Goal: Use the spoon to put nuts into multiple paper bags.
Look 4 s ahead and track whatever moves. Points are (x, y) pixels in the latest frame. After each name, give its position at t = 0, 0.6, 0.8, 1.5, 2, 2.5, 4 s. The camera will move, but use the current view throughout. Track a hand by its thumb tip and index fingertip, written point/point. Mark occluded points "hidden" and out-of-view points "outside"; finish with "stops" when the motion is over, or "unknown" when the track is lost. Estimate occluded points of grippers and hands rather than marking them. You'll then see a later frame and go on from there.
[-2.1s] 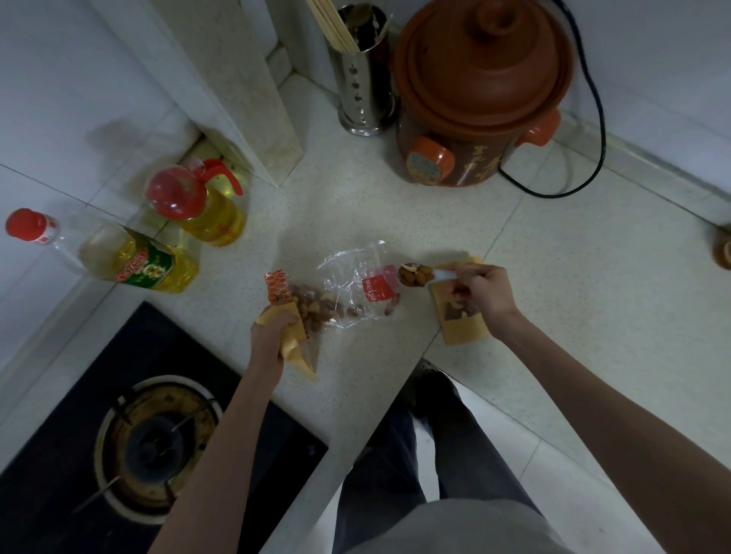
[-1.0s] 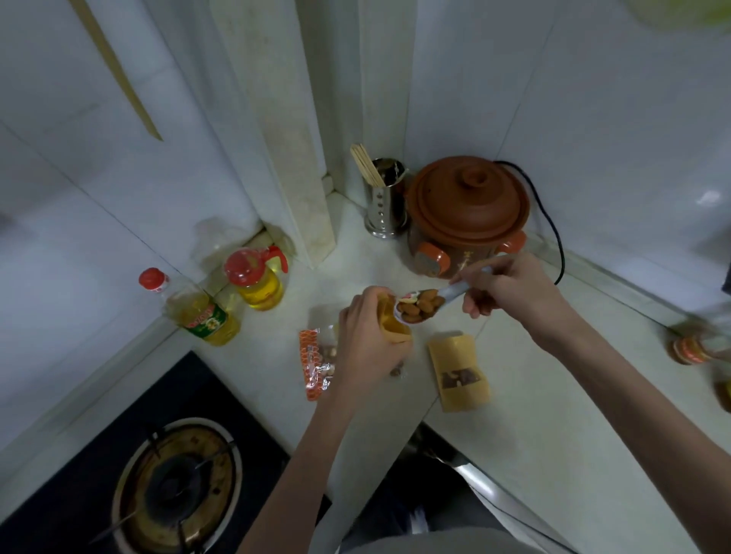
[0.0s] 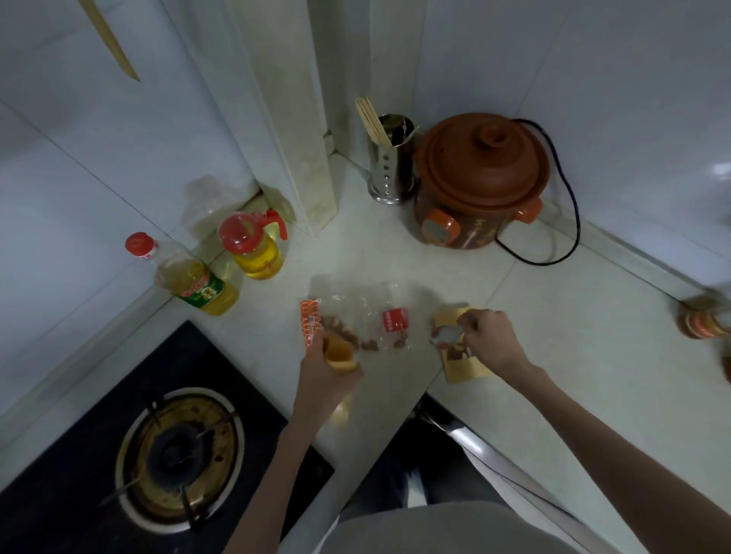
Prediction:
white spoon with red pattern: (451, 335) (413, 317) (394, 302) (400, 303) (377, 310) (368, 313) (378, 309)
brown paper bag with window: (339, 371) (314, 380) (324, 369) (337, 365) (336, 363) (336, 361) (325, 352)
left hand: (360, 370)/(346, 345) (329, 351)/(311, 344) (338, 345)/(329, 336) (343, 349)/(338, 335) (346, 342)/(339, 328) (344, 341)/(342, 326) (334, 337)/(333, 325)
right hand: (468, 327)/(466, 339) (426, 306)/(419, 311) (404, 287)/(398, 296) (411, 285)/(409, 294) (396, 297)/(393, 311) (385, 310)/(383, 321) (403, 311)/(399, 310)

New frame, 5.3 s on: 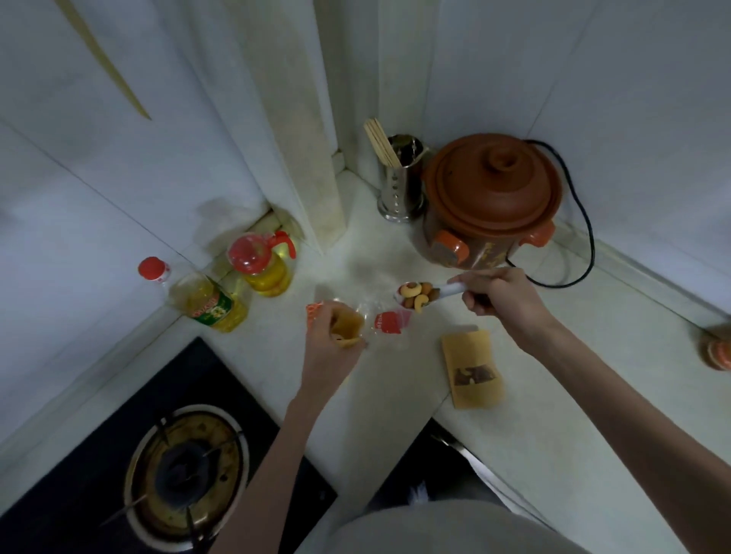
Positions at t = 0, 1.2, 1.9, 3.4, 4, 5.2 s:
white spoon with red pattern: (435, 292) (432, 293) (389, 320) (359, 331) (391, 327) (419, 311)
brown paper bag with window: (347, 331) (344, 382) (321, 378) (321, 375) (321, 378) (350, 351)
clear plastic bag of nuts: (370, 319) (370, 319) (354, 325) (348, 325) (355, 327) (361, 326)
left hand: (368, 340)/(354, 320) (354, 347)/(320, 333) (327, 346)/(312, 337) (328, 347)/(320, 333) (328, 350)/(322, 335) (364, 357)/(339, 319)
right hand: (464, 278)/(449, 286) (460, 269)/(449, 294) (402, 307)/(401, 323) (381, 335)/(373, 338) (407, 324)/(401, 321) (443, 294)/(432, 299)

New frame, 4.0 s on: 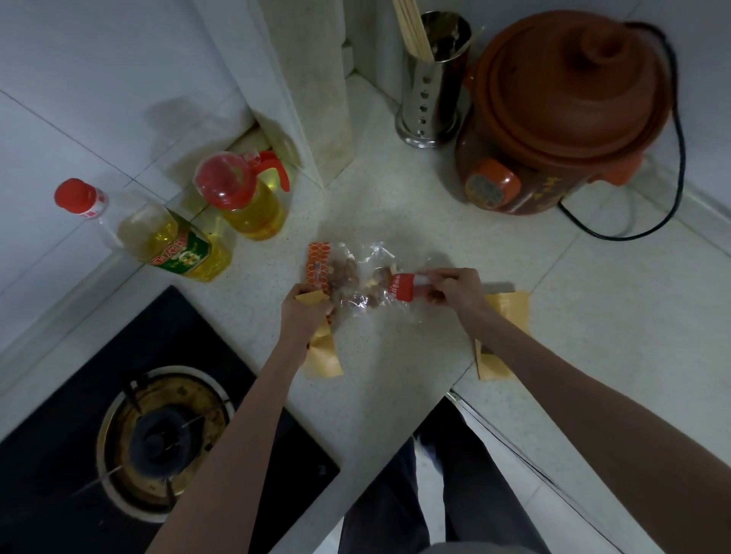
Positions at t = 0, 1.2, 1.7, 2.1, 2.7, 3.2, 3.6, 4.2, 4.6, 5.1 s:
white spoon with red pattern: (408, 282) (463, 271) (460, 274) (477, 242) (442, 271) (380, 273) (369, 260) (366, 274) (411, 267) (474, 257)
brown paper bag with window: (321, 340) (361, 319) (407, 308) (385, 341) (324, 343) (323, 334) (327, 337) (330, 340) (328, 341) (350, 330)
clear plastic bag of nuts: (363, 280) (376, 285) (376, 285) (376, 285) (376, 285) (361, 275) (355, 264) (356, 268) (366, 268) (364, 270)
left hand: (330, 308)/(323, 290) (379, 327)/(347, 276) (468, 316)/(384, 237) (417, 334)/(348, 277) (329, 310)/(303, 295) (329, 298)/(314, 281) (337, 305)/(326, 285) (343, 305)/(327, 287) (342, 306)/(325, 287) (373, 317)/(340, 270)
right hand: (428, 279)/(421, 275) (501, 247)/(485, 256) (488, 240)/(496, 283) (521, 211)/(500, 233) (467, 262)/(466, 277) (411, 272)/(406, 279) (387, 262)/(387, 267) (392, 275)/(376, 267) (428, 264)/(422, 261) (507, 260)/(496, 257)

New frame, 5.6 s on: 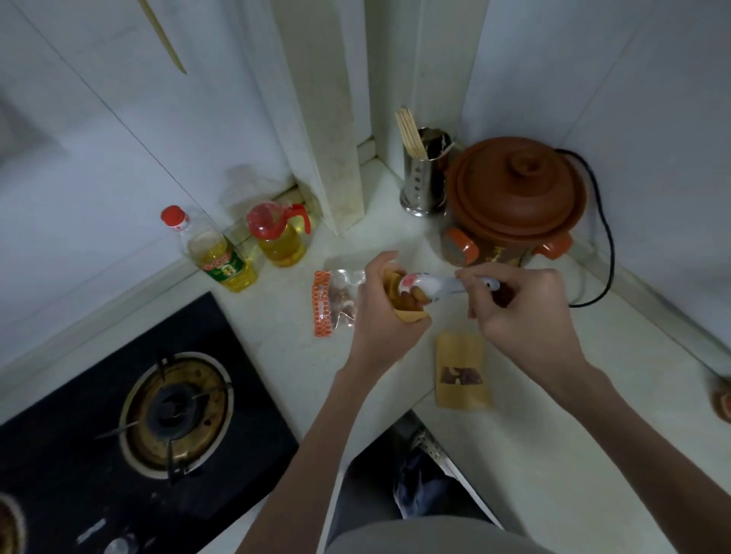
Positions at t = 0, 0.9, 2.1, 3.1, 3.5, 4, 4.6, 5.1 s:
white spoon with red pattern: (443, 286) (529, 373) (593, 419) (556, 429) (664, 443) outside outside outside
brown paper bag with window: (402, 303) (456, 310) (534, 358) (518, 386) stops
left hand: (421, 320)/(401, 256) (491, 299)/(453, 254) (540, 310)/(551, 329) (493, 351)/(497, 356) (682, 353)/(714, 356) outside outside outside
right hand: (469, 273)/(453, 278) (500, 305)/(494, 311) (551, 344)/(576, 372) (572, 396)/(556, 391) (698, 414)/(669, 430) outside outside outside

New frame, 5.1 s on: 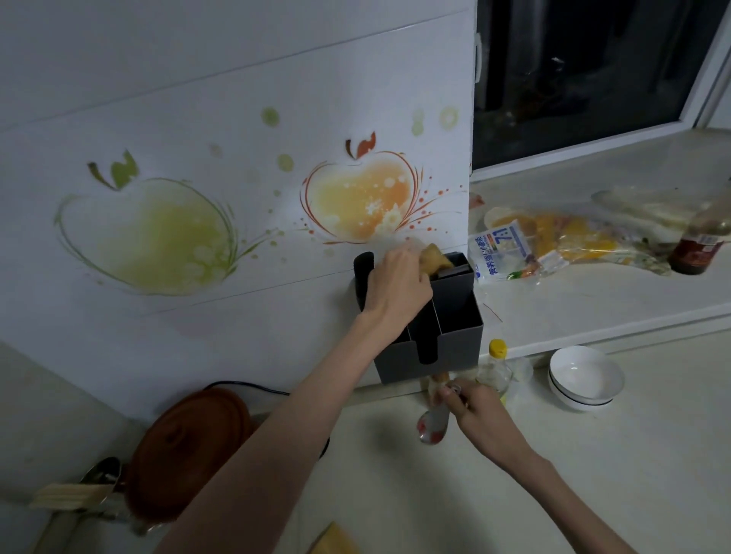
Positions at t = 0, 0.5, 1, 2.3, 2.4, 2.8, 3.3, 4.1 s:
white spoon with red pattern: (436, 418) (416, 403) (342, 444) outside outside outside outside outside
brown paper bag with window: (433, 259) (363, 304) (285, 399) outside outside outside outside outside
left hand: (412, 271)/(419, 268) (344, 301)/(335, 288) (246, 399)/(247, 395) outside outside outside outside outside
right hand: (440, 385)/(443, 412) (412, 349)/(412, 381) (305, 382)/(310, 397) outside outside outside outside outside

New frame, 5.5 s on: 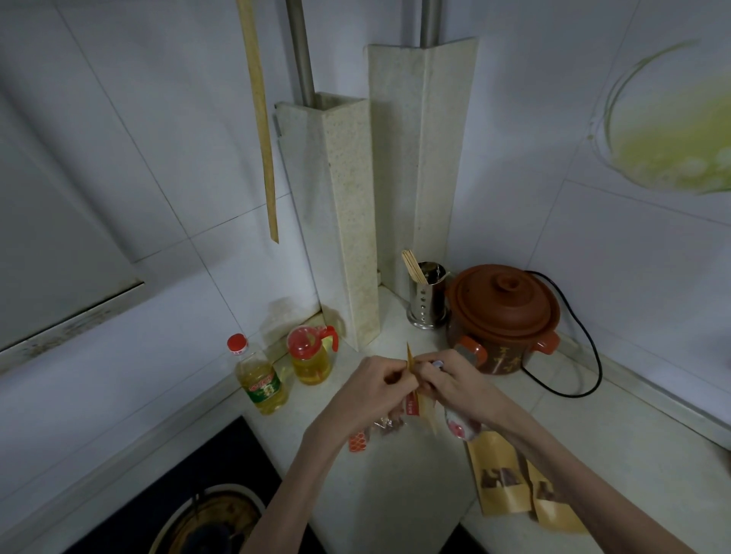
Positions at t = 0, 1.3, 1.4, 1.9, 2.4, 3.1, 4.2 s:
white spoon with red pattern: (456, 415) (433, 372) (430, 375) (435, 379) (474, 447) (452, 446) (431, 400)
brown paper bag with window: (419, 388) (410, 380) (409, 381) (399, 386) (417, 417) (382, 434) (356, 417)
left hand: (418, 373)/(413, 397) (387, 378)/(377, 395) (387, 374)/(375, 392) (391, 373)/(406, 344) (411, 420)/(418, 382) (396, 443)/(392, 422) (364, 410)/(359, 409)
right hand: (411, 364)/(424, 389) (415, 369)/(432, 388) (412, 371)/(428, 391) (415, 377)/(436, 399) (417, 391)/(444, 411) (433, 391)/(431, 414) (437, 388)/(436, 404)

